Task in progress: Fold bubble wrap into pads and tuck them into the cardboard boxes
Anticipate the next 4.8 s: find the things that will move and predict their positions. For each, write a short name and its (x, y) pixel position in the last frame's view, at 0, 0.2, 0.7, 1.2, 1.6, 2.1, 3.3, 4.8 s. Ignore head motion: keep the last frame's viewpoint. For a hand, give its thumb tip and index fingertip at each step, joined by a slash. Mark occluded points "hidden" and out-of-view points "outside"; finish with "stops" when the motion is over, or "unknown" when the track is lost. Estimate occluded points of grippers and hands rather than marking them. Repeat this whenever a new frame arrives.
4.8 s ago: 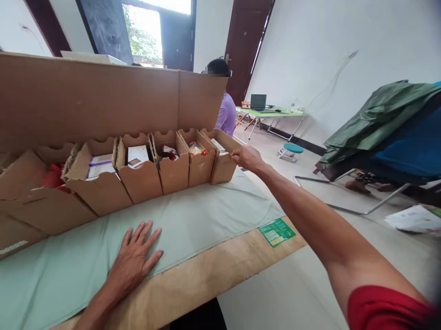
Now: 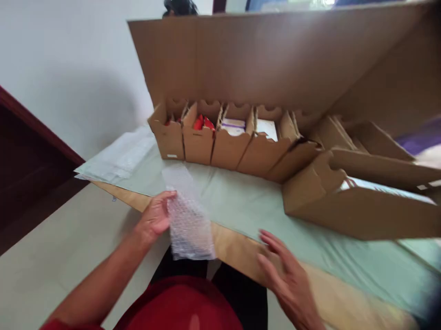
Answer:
bubble wrap sheet: (186, 215) (230, 243) (266, 249) (259, 250) (258, 250) (266, 259) (275, 258) (263, 245)
left hand: (178, 194)/(178, 194) (224, 228)/(225, 226) (252, 284)/(251, 285) (222, 253)/(228, 228) (222, 245)/(225, 234) (225, 236)/(229, 235) (226, 202)/(225, 187) (227, 213)/(232, 196)
right hand: (264, 260)/(262, 240) (264, 260)/(256, 234) (331, 249)/(330, 238) (293, 288)/(293, 260) (300, 285)/(295, 268) (321, 272)/(309, 271) (357, 263)/(359, 253) (306, 260)/(307, 241)

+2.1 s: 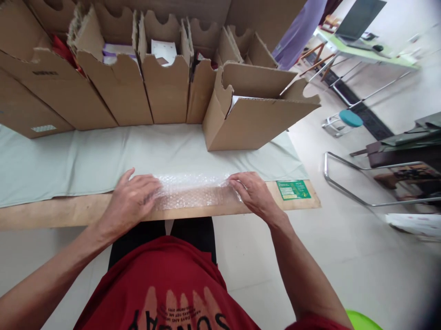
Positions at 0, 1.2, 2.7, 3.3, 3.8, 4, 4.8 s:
bubble wrap sheet: (193, 192) (201, 188) (191, 182) (200, 184) (194, 191) (200, 191) (207, 181)
left hand: (154, 192)/(161, 189) (147, 158)/(142, 142) (151, 169)/(152, 149) (151, 203)/(158, 176) (147, 220)/(159, 196) (146, 215)/(156, 194) (157, 180)/(153, 183)
right hand: (232, 180)/(227, 183) (254, 162)/(255, 154) (225, 176)/(226, 162) (246, 203)/(250, 182) (250, 212)/(245, 214) (260, 215)/(259, 217) (255, 183)/(260, 178)

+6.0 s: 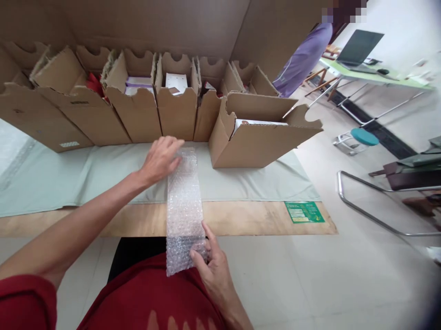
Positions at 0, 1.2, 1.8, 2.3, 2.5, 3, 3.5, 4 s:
bubble wrap sheet: (185, 211) (180, 180) (183, 181) (177, 189) (176, 188) (178, 197) (176, 198) (205, 199)
left hand: (179, 157)/(183, 145) (164, 198)/(167, 184) (168, 199)/(169, 184) (164, 207)/(167, 204) (163, 199)/(162, 189) (165, 206)/(168, 198) (169, 191)/(160, 180) (205, 203)/(204, 198)
right hand: (193, 250)/(200, 221) (194, 207)/(187, 200) (190, 210)/(183, 203) (189, 203)/(186, 190) (189, 196)/(189, 184) (185, 203)/(179, 196) (178, 196)/(181, 190) (222, 205)/(217, 172)

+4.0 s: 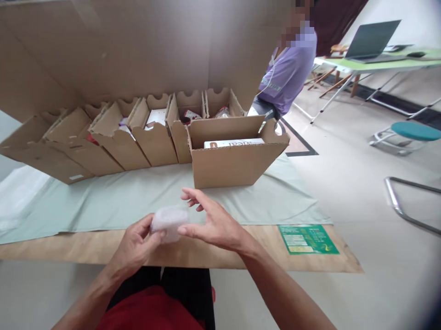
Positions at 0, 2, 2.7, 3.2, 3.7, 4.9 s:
cardboard box with white Super Meal carton: (234, 153) (234, 153) (232, 159) (233, 158) (225, 171) (187, 187)
bubble wrap sheet: (170, 224) (194, 141) (199, 147) (190, 158) (181, 170) (130, 196)
left hand: (167, 228)/(171, 222) (192, 155)/(201, 151) (193, 168)/(188, 141) (194, 170)/(185, 148) (182, 190)/(181, 169) (129, 220)/(129, 197)
right hand: (174, 231)/(177, 196) (198, 146)/(205, 150) (199, 153)/(206, 152) (300, 113)/(298, 124) (236, 183)/(249, 173) (189, 218)/(205, 200)

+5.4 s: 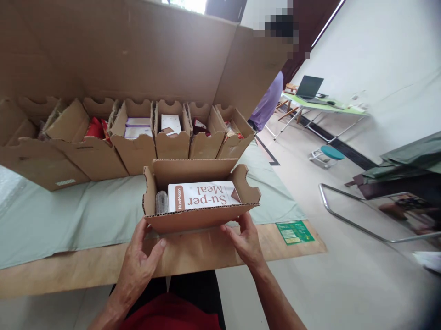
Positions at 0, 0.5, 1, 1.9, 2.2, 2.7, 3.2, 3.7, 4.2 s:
cardboard box with white Super Meal carton: (200, 197) (248, 200) (273, 203) (268, 149) (263, 144) (263, 144) (268, 143) (268, 142) (265, 140)
bubble wrap sheet: (161, 202) (212, 214) (263, 227) hidden hidden hidden hidden hidden hidden
left hand: (161, 236)/(150, 216) (226, 282)/(222, 244) (237, 232)/(238, 214) (248, 180)/(249, 165) (254, 206)/(253, 192) (258, 221)/(255, 205) (252, 218)/(253, 206) stops
right hand: (221, 222)/(228, 207) (285, 196)/(262, 184) unknown

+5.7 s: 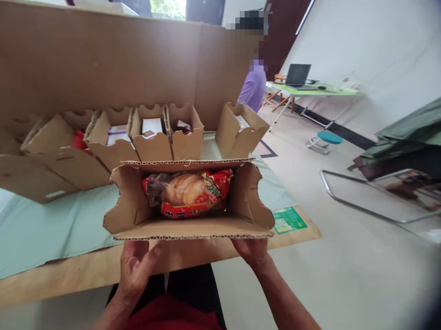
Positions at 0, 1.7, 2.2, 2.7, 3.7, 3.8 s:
cardboard box with red snack bag: (189, 202) (201, 164) (196, 163) (196, 163) (209, 167) (215, 167)
bubble wrap sheet: hidden outside outside outside (97, 227) (97, 227)
left hand: (155, 242)/(144, 220) (180, 210)/(169, 181) outside (21, 239)/(28, 220) (187, 194)/(178, 172) (193, 194)/(185, 170)

